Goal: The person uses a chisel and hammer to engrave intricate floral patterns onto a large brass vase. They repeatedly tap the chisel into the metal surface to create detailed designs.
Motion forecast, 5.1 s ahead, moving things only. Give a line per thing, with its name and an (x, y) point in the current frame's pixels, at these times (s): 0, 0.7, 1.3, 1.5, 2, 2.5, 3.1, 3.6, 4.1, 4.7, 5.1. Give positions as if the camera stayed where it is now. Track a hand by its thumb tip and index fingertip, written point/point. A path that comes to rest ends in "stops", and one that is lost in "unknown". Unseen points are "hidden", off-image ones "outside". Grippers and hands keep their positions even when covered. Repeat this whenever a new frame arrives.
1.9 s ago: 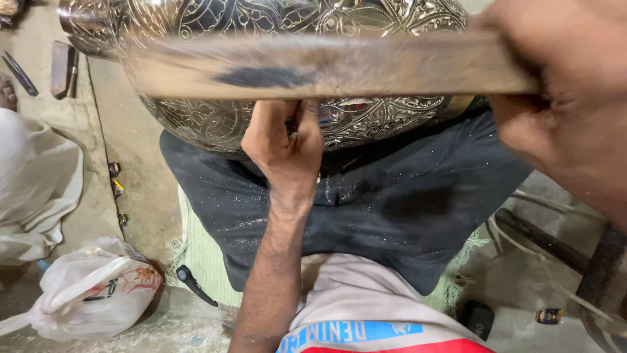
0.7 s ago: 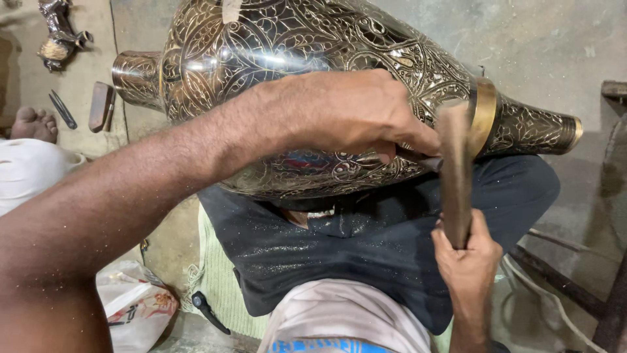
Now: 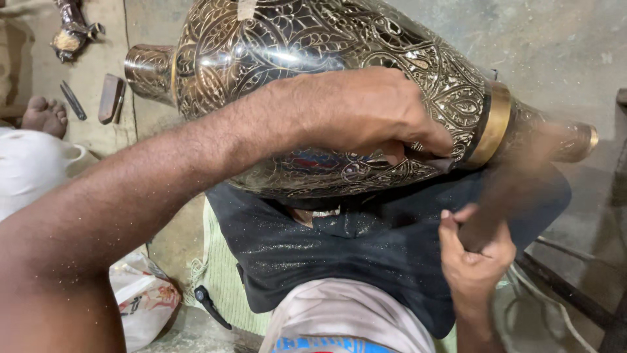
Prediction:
small steel chisel: (431, 162) (428, 151) (426, 139) (426, 134) (420, 139) (420, 141) (453, 144) (441, 142) (443, 141) (451, 144) (452, 143)
flat wooden mallet stick: (511, 181) (519, 186) (534, 152) (495, 137) (545, 189) (535, 168) (493, 156) (518, 160) (556, 183) (558, 215) (502, 156)
left hand: (404, 162)/(437, 147) (404, 157)/(449, 138) (405, 151)/(445, 123) (401, 149)/(431, 120) (394, 152)/(428, 124) (388, 145)/(418, 132) (425, 146)/(464, 132) (420, 147)/(452, 133) (427, 149)/(452, 132) (421, 147)/(456, 131) (427, 145)/(459, 130)
right hand: (442, 214)/(456, 215) (452, 216)/(466, 217) (462, 207)/(481, 204) (464, 209)/(480, 202) (456, 200)/(470, 205) (468, 196)/(489, 196) (465, 218)/(474, 206) (483, 213)/(497, 211) (481, 211)/(499, 213) (488, 214)/(506, 212) (473, 211)/(488, 211)

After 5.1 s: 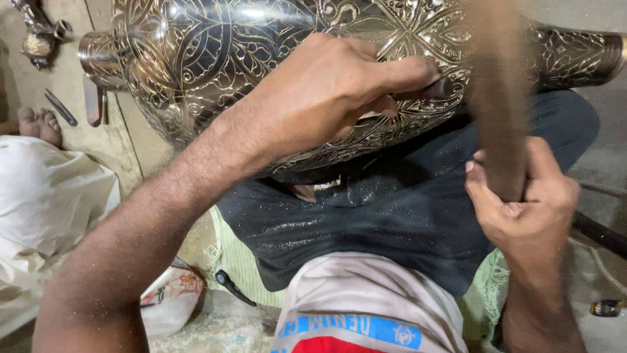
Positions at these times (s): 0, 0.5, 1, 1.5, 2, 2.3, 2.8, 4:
small steel chisel: (427, 90) (422, 97) (408, 98) (419, 88) (417, 96) (411, 99) (421, 87) (411, 95)
flat wooden mallet stick: (500, 93) (586, 135) (461, 109) (490, 94) (596, 132) (469, 107) (489, 115) (461, 88)
left hand: (398, 98)/(432, 72) (391, 96)/(426, 80) (393, 112)/(423, 83) (400, 101)/(427, 75) (391, 106)/(421, 81) (397, 105)/(428, 83) (398, 109)/(424, 76) (385, 97)/(424, 81)

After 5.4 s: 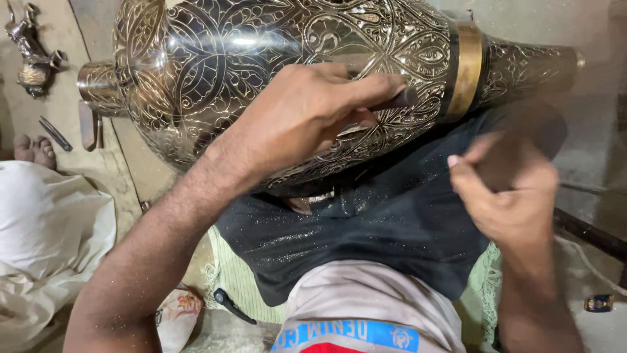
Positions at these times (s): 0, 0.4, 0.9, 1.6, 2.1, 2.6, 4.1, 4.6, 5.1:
small steel chisel: (394, 100) (390, 106) (394, 97) (387, 106) (386, 100) (388, 96) (369, 90) (288, 119) (303, 115)
flat wooden mallet stick: (529, 118) (567, 132) (566, 143) (453, 122) (464, 111) (472, 113) (465, 106) (488, 78) (410, 63)
left hand: (369, 115)/(396, 90) (364, 119)/(388, 94) (369, 119)/(392, 91) (369, 124)/(396, 94) (365, 123)/(387, 89) (363, 118)/(385, 86) (355, 117)/(367, 72) (309, 117)/(284, 102) (322, 115)/(306, 104)
right hand: (457, 161)/(477, 156) (463, 152)/(480, 153) (460, 159)/(483, 155) (454, 157)/(473, 158) (459, 159)/(477, 153) (469, 153)/(490, 146) (475, 142)/(495, 143) (474, 173)/(493, 154) (512, 107)/(515, 83)

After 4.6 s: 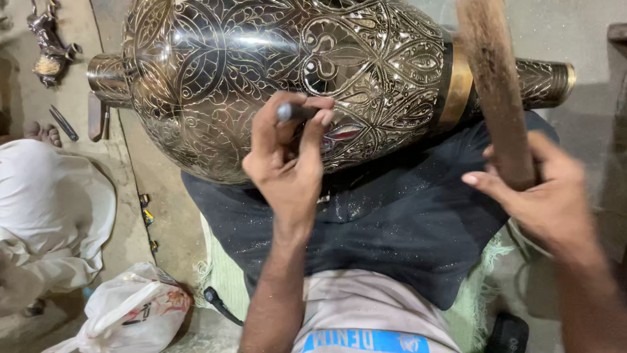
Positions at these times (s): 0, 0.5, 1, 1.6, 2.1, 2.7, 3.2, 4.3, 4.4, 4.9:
large engraved brass vase: (292, 78) (292, 78) (292, 78) (292, 78) (292, 78) (292, 78) (301, 100) (302, 104) (301, 100) (296, 99)
small steel chisel: (297, 112) (312, 109) (315, 115) (319, 122) (226, 121) (73, 152) hidden hidden hidden (48, 156)
flat wooden mallet stick: (495, 88) (419, 69) (316, 119) (273, 173) (379, 59) (408, 250) (421, 265) (421, 265) (421, 265) (402, 252)
left hand: (318, 111)/(295, 94) (330, 110)/(316, 99) (339, 114)/(329, 93) (342, 112)/(329, 106) (260, 117)/(245, 115) (79, 129)/(75, 133) (70, 102)/(120, 87) (88, 94)/(117, 74) (95, 91)/(119, 73) (63, 152)/(44, 140)
right hand: (476, 179)/(496, 161) (517, 115)/(521, 92) (488, 134)/(474, 83) (457, 148)/(445, 106) (488, 104)/(499, 73) (450, 293)/(450, 256) outside outside/(620, 37) outside/(618, 35) (444, 287)/(444, 261)

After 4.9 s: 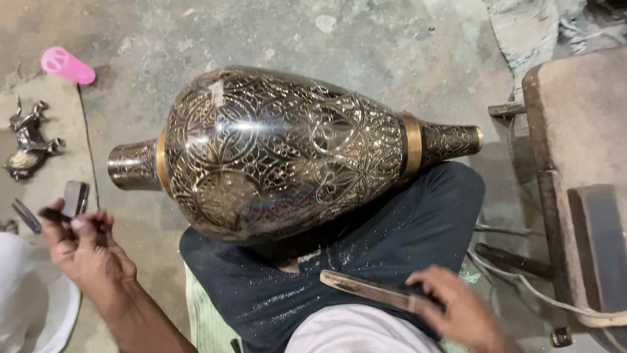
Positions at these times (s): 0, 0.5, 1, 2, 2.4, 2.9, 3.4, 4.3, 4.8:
small steel chisel: (61, 219) (274, 175) (296, 189) (286, 214) (307, 184) (299, 204) hidden hidden (305, 188)
flat wooden mallet stick: (377, 291) (402, 252) (402, 173) (303, 180) (383, 158) (362, 180) (368, 186) (399, 179) (382, 158)
left hand: (76, 215)/(59, 205) (288, 182)/(275, 162) (304, 185)/(294, 169) (296, 195)/(292, 196) (312, 185)/(308, 168) (309, 184)/(302, 177) (310, 200)/(314, 197) (301, 191)/(304, 173) (313, 185)/(306, 174)
right hand: (415, 303)/(410, 280) (422, 316)/(412, 294) (444, 226)/(446, 194) (420, 212)/(406, 192) (419, 209)/(423, 189) (426, 214)/(423, 199) (447, 207)/(444, 187) (466, 207)/(468, 191) (433, 197)/(432, 182)

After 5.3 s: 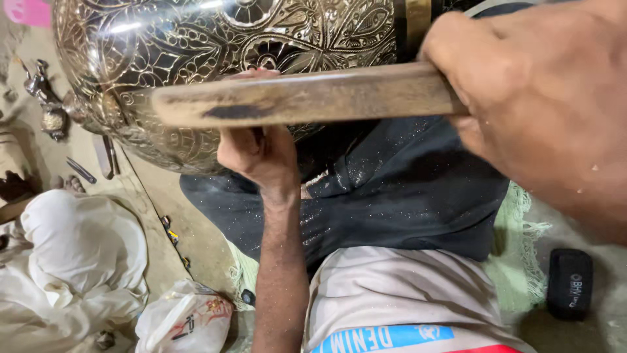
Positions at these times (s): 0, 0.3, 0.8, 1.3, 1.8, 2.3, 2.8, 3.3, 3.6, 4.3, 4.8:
small steel chisel: (259, 134) (260, 131) (263, 126) (264, 115) (265, 102) (266, 87) (250, 53) (228, 8) (353, 24) (382, 42) (380, 40)
flat wooden mallet stick: (309, 96) (250, 102) (314, 91) (236, 93) (294, 89) (318, 36) (355, 98) (582, 25) (544, 63) (581, 43) (474, 58)
left hand: (267, 95)/(249, 87) (271, 105)/(267, 117) (265, 99)/(259, 102) (281, 122)/(275, 136) (275, 99)/(274, 85) (281, 90)/(261, 64) (285, 106)/(285, 93) (255, 46)/outside (355, 47)/outside (359, 57)/(384, 29) (362, 60)/(382, 30)
right hand: (440, 94)/(440, 71) (447, 103)/(440, 71) (451, 108)/(442, 78) (419, 102)/(416, 66) (418, 85)/(396, 38) (454, 62)/(448, 33) (481, 83)/(468, 60) (485, 112)/(509, 106) (468, 154)/(484, 145) (482, 132)/(500, 140) (485, 127)/(503, 117)

